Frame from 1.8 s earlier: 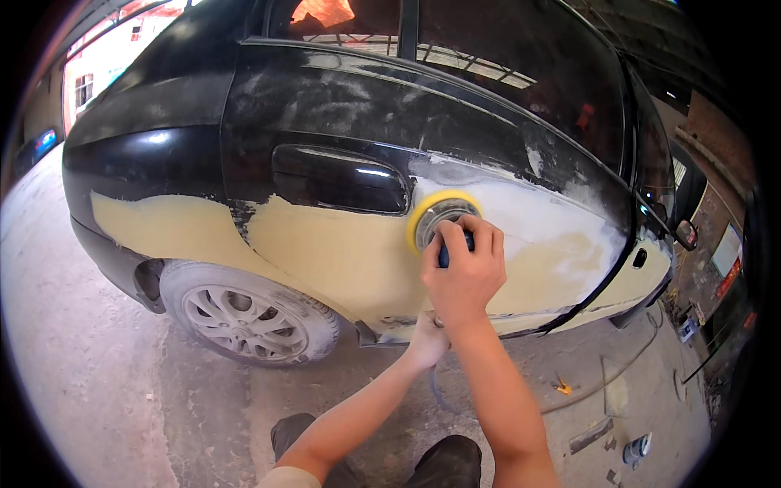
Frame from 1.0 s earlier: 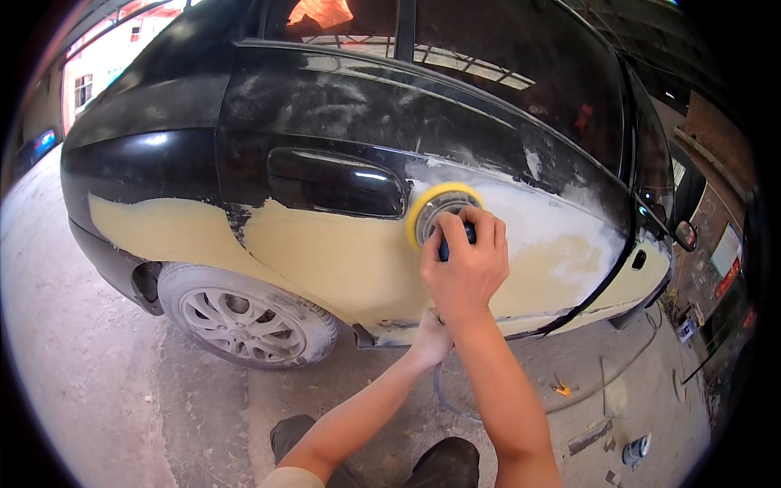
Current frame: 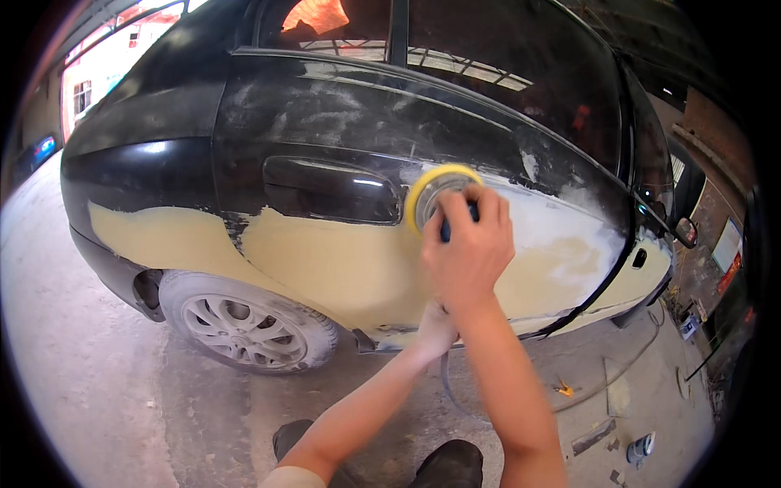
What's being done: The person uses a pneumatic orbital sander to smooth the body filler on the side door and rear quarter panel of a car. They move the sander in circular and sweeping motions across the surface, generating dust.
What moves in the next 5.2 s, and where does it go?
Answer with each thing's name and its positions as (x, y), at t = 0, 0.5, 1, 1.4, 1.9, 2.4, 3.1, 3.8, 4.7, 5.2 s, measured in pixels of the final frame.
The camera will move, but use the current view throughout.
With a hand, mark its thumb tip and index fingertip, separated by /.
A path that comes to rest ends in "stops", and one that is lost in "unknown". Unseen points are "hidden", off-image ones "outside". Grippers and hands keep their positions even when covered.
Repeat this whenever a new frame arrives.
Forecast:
pneumatic orbital sander with yellow pad: (445, 207) (453, 218) (455, 205) (456, 230) (469, 222) (479, 225) (522, 232) (458, 237) (546, 228) (569, 233)
dark air hose: (450, 396) (448, 397) (456, 388) (455, 390) (463, 387) (463, 388) (462, 390) (444, 386) (497, 372) (512, 371)
left hand: (473, 301)/(474, 302) (465, 311)/(469, 312) (468, 308)/(466, 296) (473, 319)/(472, 302) (479, 314)/(478, 307) (483, 312)/(479, 311) (489, 321)/(488, 322) (461, 319)/(461, 326) (383, 293)/(384, 276) (294, 138)/(286, 96)
right hand: (445, 217)/(442, 207) (454, 230)/(455, 219) (459, 222)/(465, 211) (462, 249)/(465, 239) (476, 240)/(481, 230) (483, 241)/(489, 232) (525, 235)/(532, 225) (464, 251)/(470, 240) (540, 232)/(549, 229) (560, 231)/(568, 229)

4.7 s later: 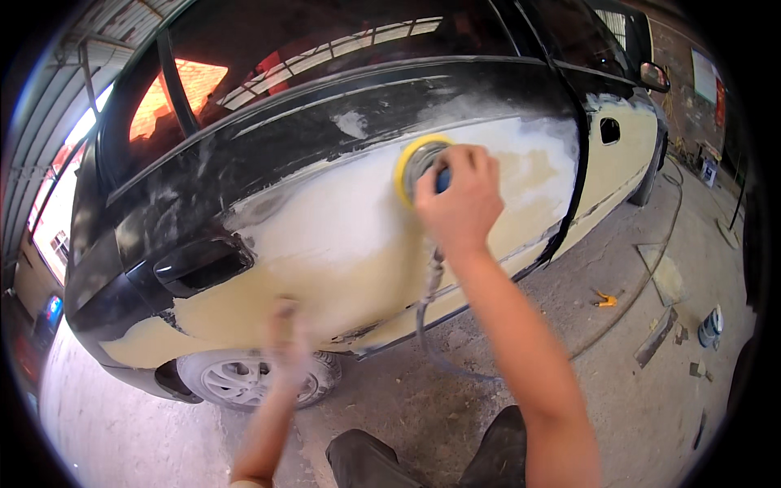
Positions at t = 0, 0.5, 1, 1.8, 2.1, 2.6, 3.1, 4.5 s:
pneumatic orbital sander with yellow pad: (431, 174) (472, 161) (485, 160) (371, 209) (471, 154) (416, 142) (400, 155) (494, 168)
dark air hose: (437, 361) (460, 353) (480, 345) (576, 357) (473, 343) (457, 339) (465, 335) (496, 327)
left hand: (310, 315)/(300, 301) (178, 234)/(155, 210) (172, 233)/(151, 211) (175, 228)/(155, 207) (173, 233)/(150, 211) (175, 234)/(153, 211) (171, 234)/(150, 212) (164, 233)/(146, 211)
right hand: (426, 183)/(434, 173) (458, 165)/(467, 158) (477, 163)/(484, 157) (362, 230)/(363, 218) (462, 157)/(471, 148) (408, 147)/(412, 127) (395, 167)/(398, 149) (496, 170)/(501, 164)

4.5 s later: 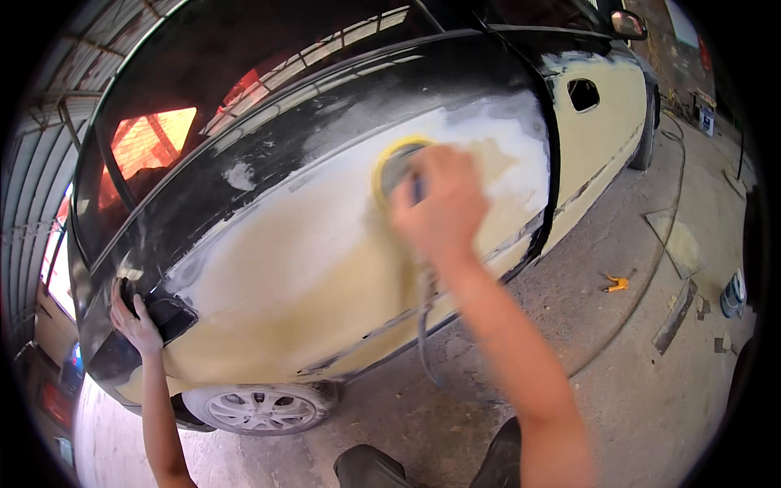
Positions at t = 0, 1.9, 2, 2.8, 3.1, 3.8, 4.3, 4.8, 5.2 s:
pneumatic orbital sander with yellow pad: (408, 179) (330, 245) (332, 244) (294, 272) (331, 262) (278, 316) (224, 355) (204, 366) (264, 346)
dark air hose: (428, 368) (604, 249) (606, 243) (506, 376) (485, 397) (405, 405) (375, 410) (368, 423) (369, 435)
left hand: (135, 294)/(117, 278) (331, 293)/(299, 246) (335, 290)/(296, 247) (318, 245)/(285, 254) (343, 266)/(320, 265) (290, 320)/(269, 323) (223, 362)/(211, 366) (197, 372)/(188, 375) (272, 348)/(252, 347)
right hand: (411, 181)/(416, 172) (352, 246)/(344, 243) (354, 246)/(347, 243) (364, 393)/(356, 387) (414, 375)/(404, 366) (469, 82)/(461, 50) (468, 83)/(462, 47) (471, 77)/(467, 43) (473, 72)/(469, 42)

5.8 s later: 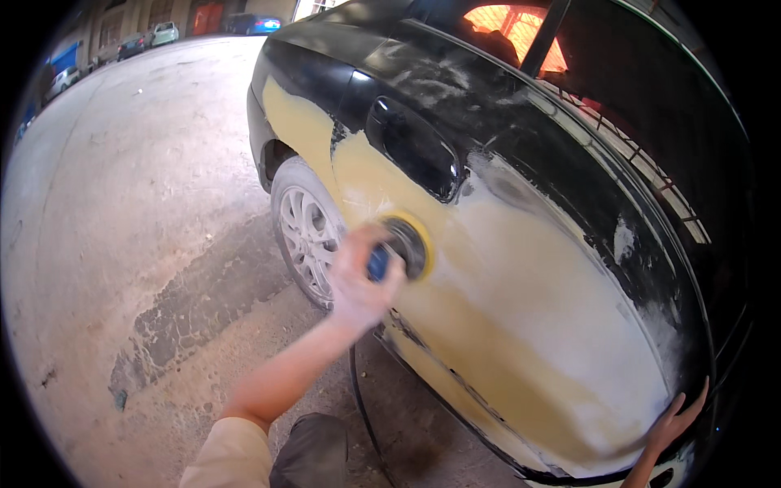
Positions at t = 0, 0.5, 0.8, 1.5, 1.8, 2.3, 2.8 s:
pneumatic orbital sander with yellow pad: (395, 250) (366, 220) (382, 244) (340, 222) (399, 288) (415, 308) (411, 307)
dark air hose: (361, 405) (353, 394) (360, 398) (363, 396) (366, 415) (375, 430) (380, 434)
left hand: (390, 257)/(383, 233) (360, 222)/(350, 203) (374, 248)/(369, 227) (330, 225)/(323, 209) (394, 301)/(389, 277) (412, 323)/(410, 300) (407, 321)/(403, 301)

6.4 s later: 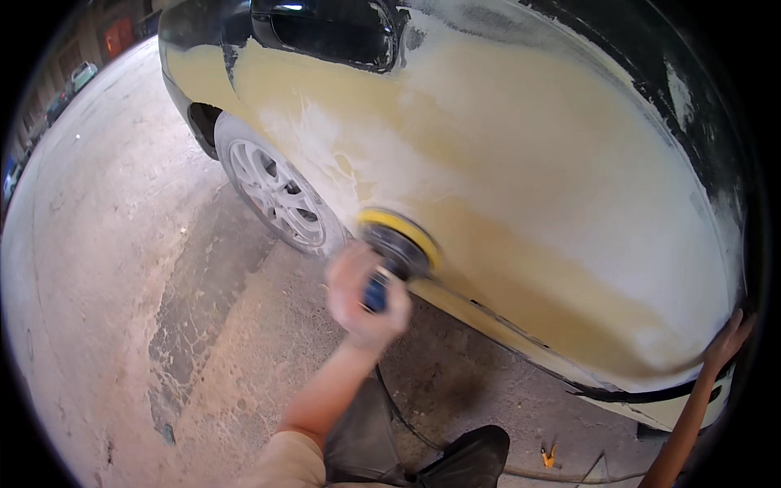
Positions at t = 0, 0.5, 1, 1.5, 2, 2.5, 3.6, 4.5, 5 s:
pneumatic orbital sander with yellow pad: (390, 256) (406, 267) (401, 265) (490, 325) (568, 369) (605, 380) (615, 380) (616, 386) (626, 389)
dark air hose: (406, 423) (426, 426) (435, 426) (559, 473) (577, 472) (575, 480) (496, 471) (388, 414) (389, 427)
left hand: (390, 276)/(373, 255) (404, 288)/(391, 266) (390, 279)/(379, 259) (480, 340)/(482, 329) (569, 407)/(569, 369) (598, 411)/(608, 393) (604, 396)/(635, 388) (425, 386)/(413, 386) (427, 400)/(412, 405)

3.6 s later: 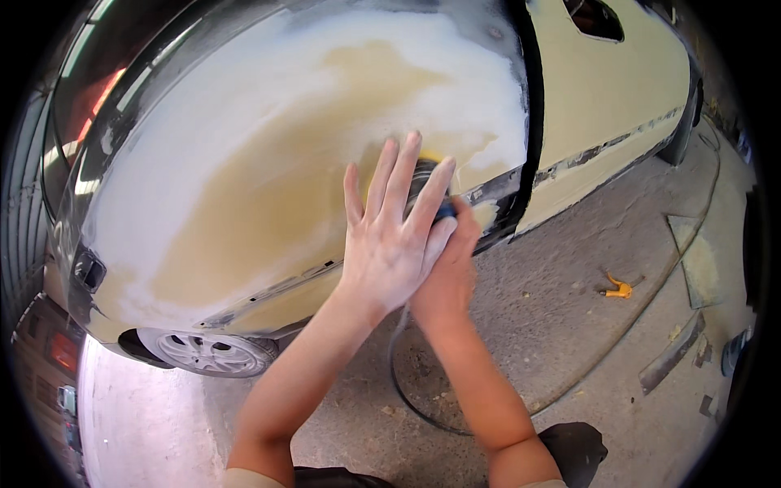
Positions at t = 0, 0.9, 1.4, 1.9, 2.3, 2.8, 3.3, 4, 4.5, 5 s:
pneumatic orbital sander with yellow pad: (430, 193) (476, 187) (485, 172) (477, 176) (485, 168) (470, 172) (475, 173) (497, 143) (498, 151) (491, 158)
dark air hose: (411, 406) (407, 422) (409, 432) (416, 432) (444, 405) (446, 398) (437, 396) (446, 384) (452, 383) (458, 390)
left hand: (438, 218)/(447, 164) (409, 375)/(404, 383) (416, 384)/(410, 398) (424, 380)/(420, 391) (452, 290)/(452, 291) (459, 289)/(456, 279) (457, 288)/(451, 293) (469, 284)/(464, 273) (474, 291)/(466, 276) (471, 292)/(465, 281)
right hand: (405, 239)/(459, 198) (453, 199)/(510, 182) (459, 183)/(517, 162) (458, 191)/(504, 171) (461, 179)/(513, 160) (458, 185)/(468, 172) (467, 176)/(476, 176) (489, 151)/(502, 143) (493, 160)/(504, 152) (484, 168)/(497, 159)

